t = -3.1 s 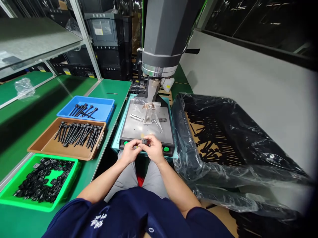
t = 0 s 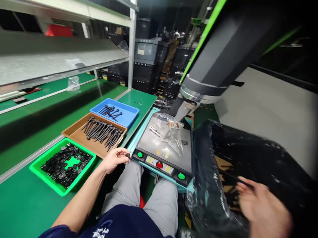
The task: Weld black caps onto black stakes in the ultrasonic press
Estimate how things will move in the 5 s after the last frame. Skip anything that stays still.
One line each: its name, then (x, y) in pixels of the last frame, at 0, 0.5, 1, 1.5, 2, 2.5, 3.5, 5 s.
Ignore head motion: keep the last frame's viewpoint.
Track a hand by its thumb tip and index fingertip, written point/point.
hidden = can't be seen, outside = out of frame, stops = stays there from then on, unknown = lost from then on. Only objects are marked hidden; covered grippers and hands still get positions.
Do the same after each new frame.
black cap: (128, 156) (156, 159) (159, 162) (161, 163) (166, 161) (171, 159) (151, 150) (176, 123)
black stake: (238, 180) (169, 168) (163, 169) (165, 170) (163, 170) (170, 173) (152, 162) (175, 128)
left hand: (130, 160)/(129, 153) (156, 164)/(157, 157) (157, 167)/(161, 160) (159, 167)/(162, 160) (163, 165)/(168, 156) (166, 159)/(169, 152) (166, 124)/(163, 125) (169, 123)/(167, 123)
right hand: (242, 179)/(233, 181) (179, 165)/(175, 168) (170, 166)/(168, 170) (173, 169)/(171, 172) (166, 170)/(165, 171) (172, 161)/(167, 162) (150, 149)/(148, 150) (176, 123)/(176, 121)

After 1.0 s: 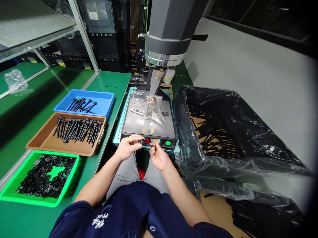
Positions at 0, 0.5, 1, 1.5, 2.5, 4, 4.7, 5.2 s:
black cap: (141, 141) (142, 142) (148, 138) (153, 136) (134, 133) (152, 99) stops
black stake: (149, 145) (150, 146) (149, 146) (155, 147) (138, 143) (152, 104) stops
left hand: (142, 146)/(144, 138) (143, 145)/(145, 138) (148, 142)/(150, 133) (150, 135)/(151, 129) (142, 103)/(140, 104) (146, 100)/(144, 101) (146, 102)/(144, 103) (146, 104)/(143, 106)
right hand: (155, 140)/(154, 144) (158, 141)/(157, 145) (153, 144)/(152, 146) (156, 136)/(152, 137) (133, 131)/(133, 133) (153, 98)/(152, 96) (157, 103)/(157, 100) (157, 106)/(156, 103)

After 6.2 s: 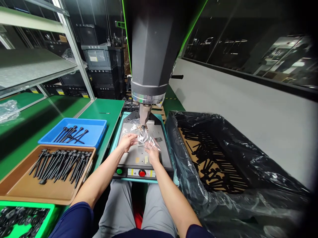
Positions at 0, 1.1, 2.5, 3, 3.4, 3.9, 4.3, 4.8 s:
black cap: (143, 127) (143, 127) (143, 127) (143, 127) (143, 127) (143, 127) (145, 127) (141, 169)
black stake: (143, 133) (143, 133) (143, 133) (143, 133) (143, 133) (143, 133) (144, 133) (139, 181)
left hand: (138, 135)/(136, 136) (119, 169)/(113, 159) (131, 147)/(129, 143) (138, 138)/(136, 135) (138, 136)/(137, 133) (137, 133)/(136, 126) (136, 133)/(135, 125) (132, 139)/(130, 135)
right hand: (148, 144)/(147, 142) (166, 177)/(174, 171) (167, 176)/(173, 172) (151, 170)/(151, 167) (136, 150)/(136, 147) (142, 129)/(144, 126) (144, 127)/(145, 125) (140, 170)/(140, 167)

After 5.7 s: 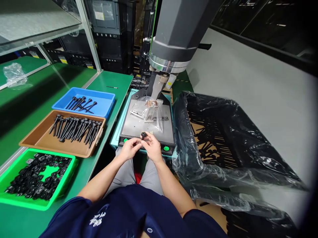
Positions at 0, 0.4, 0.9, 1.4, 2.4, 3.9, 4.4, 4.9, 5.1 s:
black cap: (144, 135) (129, 136) hidden hidden hidden hidden hidden hidden hidden
black stake: (142, 140) (127, 144) (75, 135) hidden hidden hidden hidden hidden hidden
left hand: (143, 144)/(142, 145) (125, 147)/(126, 147) (79, 132)/(79, 131) (93, 122)/(93, 121) (131, 96)/(134, 100) (132, 100)/(128, 101) (146, 109)/(138, 101) (140, 114)/(134, 108) (140, 115)/(134, 109)
right hand: (141, 141)/(143, 133) (134, 144)/(137, 135) (137, 147)/(137, 142) (156, 137)/(156, 135) (158, 100)/(157, 100) (167, 100)/(167, 100) (165, 107)/(168, 105) (167, 109)/(172, 105) (169, 109)/(172, 107)

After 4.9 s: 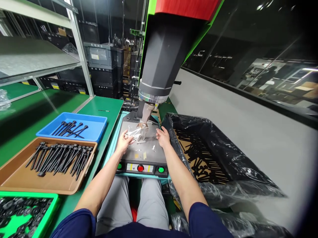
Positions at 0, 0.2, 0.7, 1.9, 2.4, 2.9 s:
left hand: (134, 136)/(127, 130) (134, 137)/(128, 132) (131, 142)/(127, 138) (119, 155)/(114, 152) stops
right hand: (157, 130)/(161, 126) (159, 130)/(162, 128) (163, 145)/(166, 142) (161, 148)/(165, 149) stops

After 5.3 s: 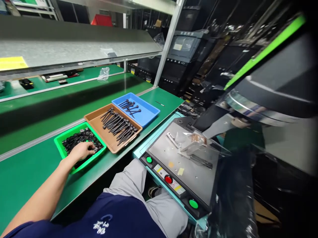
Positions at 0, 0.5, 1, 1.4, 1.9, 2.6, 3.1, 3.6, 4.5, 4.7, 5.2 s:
black cap: hidden hidden hidden (166, 154) (184, 170) (185, 173) (176, 175) (168, 163) (209, 140) (206, 139) (204, 136)
black stake: hidden hidden outside (202, 194) (183, 175) (180, 188) (173, 192) (166, 177) (202, 144) stops
clear plastic film: (195, 143) (195, 143) (195, 143) (195, 143) (195, 143) (195, 143) (191, 140) (191, 142) (204, 150) (204, 148) (199, 143)
left hand: (94, 153)/(94, 150) (101, 150)/(100, 149) (108, 142)/(108, 138) (167, 157)/(165, 153) (182, 172)/(182, 168) (181, 173)/(187, 167) (183, 143)/(180, 137) (187, 146)/(187, 142) (200, 150)/(193, 134) stops

